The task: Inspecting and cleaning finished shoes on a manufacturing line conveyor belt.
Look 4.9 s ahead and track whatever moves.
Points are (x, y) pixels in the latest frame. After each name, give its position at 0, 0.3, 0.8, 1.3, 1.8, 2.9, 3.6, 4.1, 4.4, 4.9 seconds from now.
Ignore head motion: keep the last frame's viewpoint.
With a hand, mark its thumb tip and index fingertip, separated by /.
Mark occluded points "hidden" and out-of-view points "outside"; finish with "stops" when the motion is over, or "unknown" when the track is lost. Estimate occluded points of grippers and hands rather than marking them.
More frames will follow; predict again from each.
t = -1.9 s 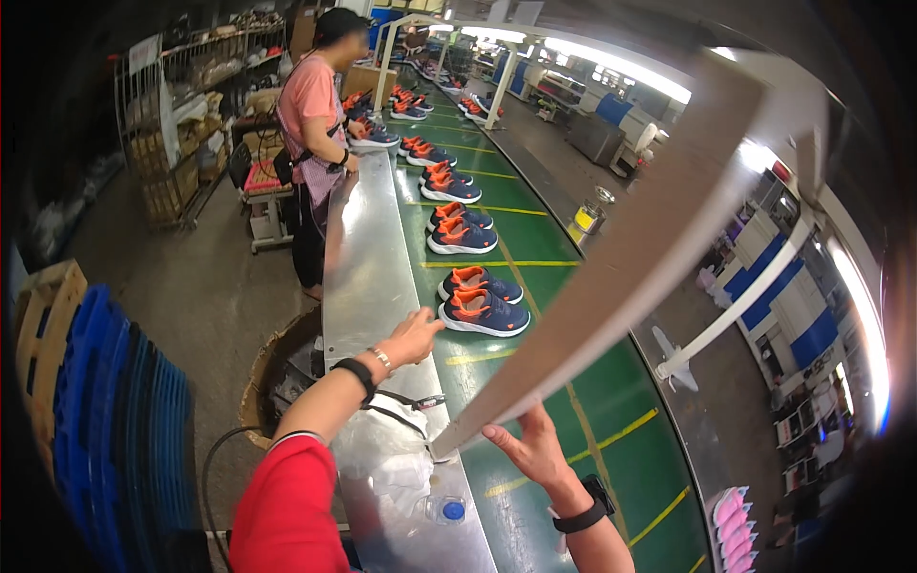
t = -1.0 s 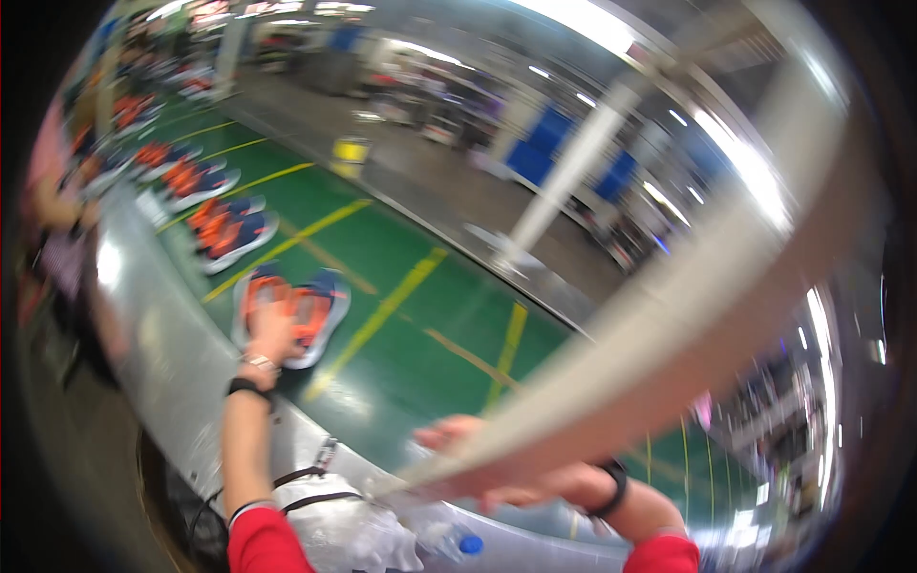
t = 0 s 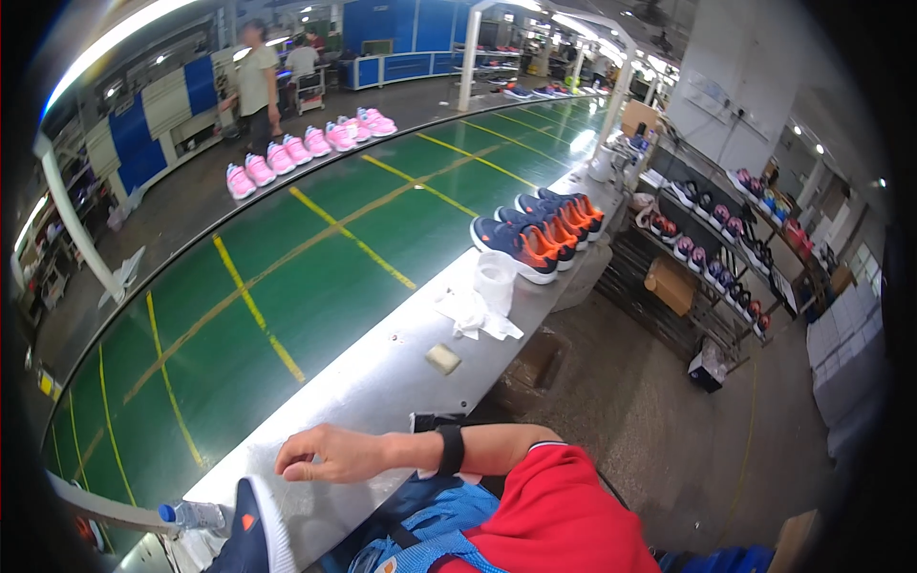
navy and orange sneaker: hidden hidden (279, 473) (278, 482) (287, 488) (301, 494) (281, 522) (272, 516) (266, 492) (276, 495)
navy and orange sneaker: (255, 537) (277, 469) (325, 447) (323, 453) (328, 452) (344, 453) (356, 466) (349, 457) (323, 442) (327, 447)
left hand: outside (274, 554)/(260, 534) (332, 518)/(318, 502) (284, 503)/(267, 487) (301, 518)/(277, 490) (304, 516)/(312, 503) (290, 548)/(269, 520) (293, 547)/(254, 520) (300, 528)/(253, 503) (295, 522)/(264, 501)
right hand: (288, 471)/(286, 464) (325, 437)/(321, 423) (320, 484)/(325, 443) (339, 480)/(345, 440) (366, 472)/(357, 440) (389, 469)/(370, 457) (410, 473)/(388, 443) (414, 464)/(389, 433) (383, 467)/(367, 423) (378, 438)/(371, 415)

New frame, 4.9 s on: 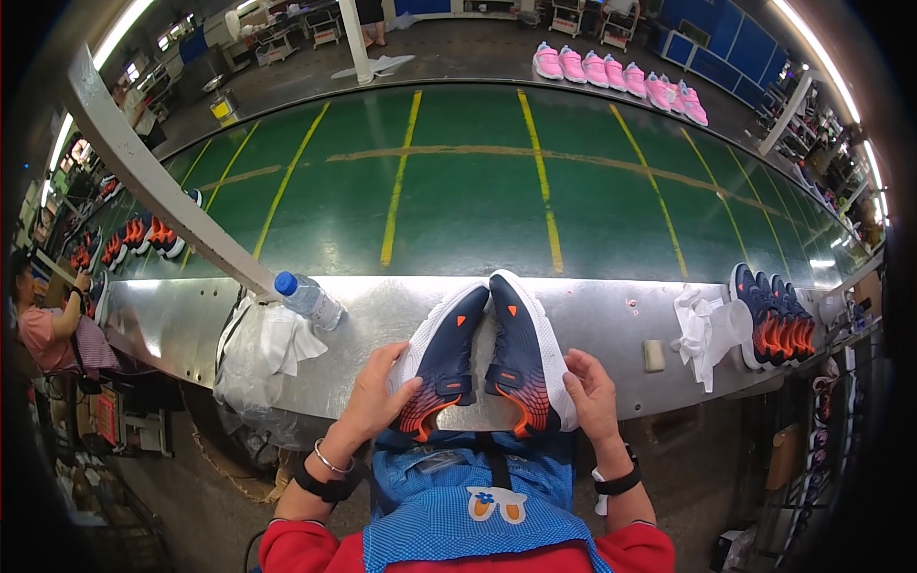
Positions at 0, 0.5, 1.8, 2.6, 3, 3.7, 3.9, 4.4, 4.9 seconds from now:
navy and orange sneaker: (440, 357) (438, 359) (434, 363) (431, 337) (442, 315) (448, 319) (451, 320) (456, 339) (432, 336)
navy and orange sneaker: (527, 352) (528, 355) (528, 355) (538, 337) (529, 319) (522, 320) (526, 321) (521, 337) (537, 339)
left hand: (417, 385)/(406, 345) (403, 376)/(400, 349) (386, 360)/(396, 355) (400, 324)/(424, 328) (408, 302)/(442, 299) (424, 316)/(451, 308) (426, 315)/(456, 306) (416, 333)/(437, 326) (418, 369)/(428, 350)
right hand: (563, 376)/(571, 352) (686, 408)/(667, 410) (656, 455)/(657, 424) (563, 342)/(554, 324) (569, 310)/(542, 296) (558, 320)/(528, 304) (560, 321)/(528, 302) (559, 338)/(539, 325) (548, 371)/(541, 355)

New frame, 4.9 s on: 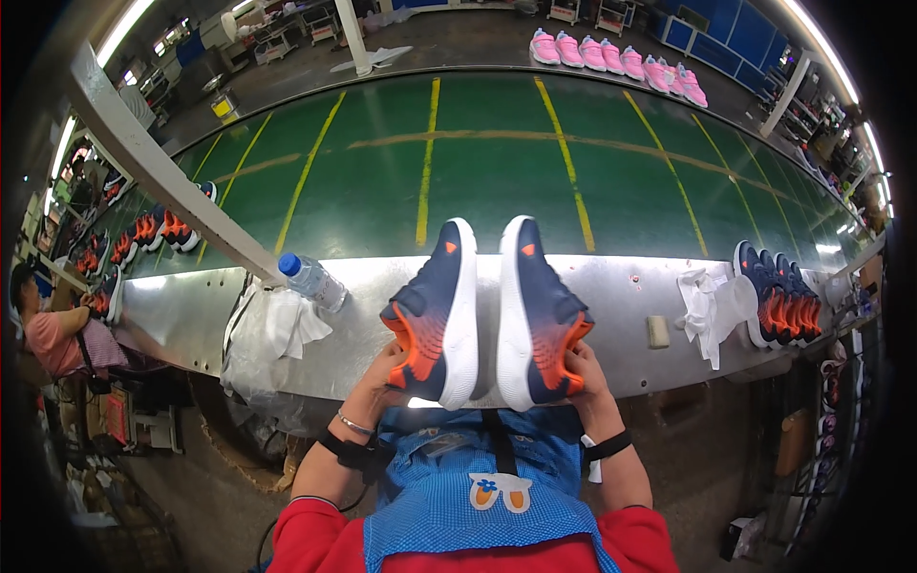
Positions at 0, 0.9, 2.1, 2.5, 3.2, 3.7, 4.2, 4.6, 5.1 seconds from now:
navy and orange sneaker: (436, 315) (452, 341) (467, 313) (468, 313) (485, 320) (714, 246) (834, 276) (831, 284) (802, 297)
navy and orange sneaker: (540, 315) (532, 345) (550, 315) (537, 316) (551, 315) (795, 270) (863, 286) (859, 280) (828, 283)
left hand: (423, 348)/(432, 329) (453, 362)/(464, 342) (444, 352)/(443, 308) (448, 353)/(443, 312) (449, 338)/(439, 311) (507, 341)/(510, 316) (574, 335)/(584, 309) (548, 343)/(575, 306) (563, 367)/(551, 316)
right hand: (552, 347)/(545, 332) (524, 381)/(514, 366) (515, 378)/(528, 341) (480, 412)/(482, 370) (504, 397)/(512, 362) (708, 363)/(733, 340) (824, 319)/(835, 315) (831, 328)/(836, 315) (820, 330)/(816, 330)

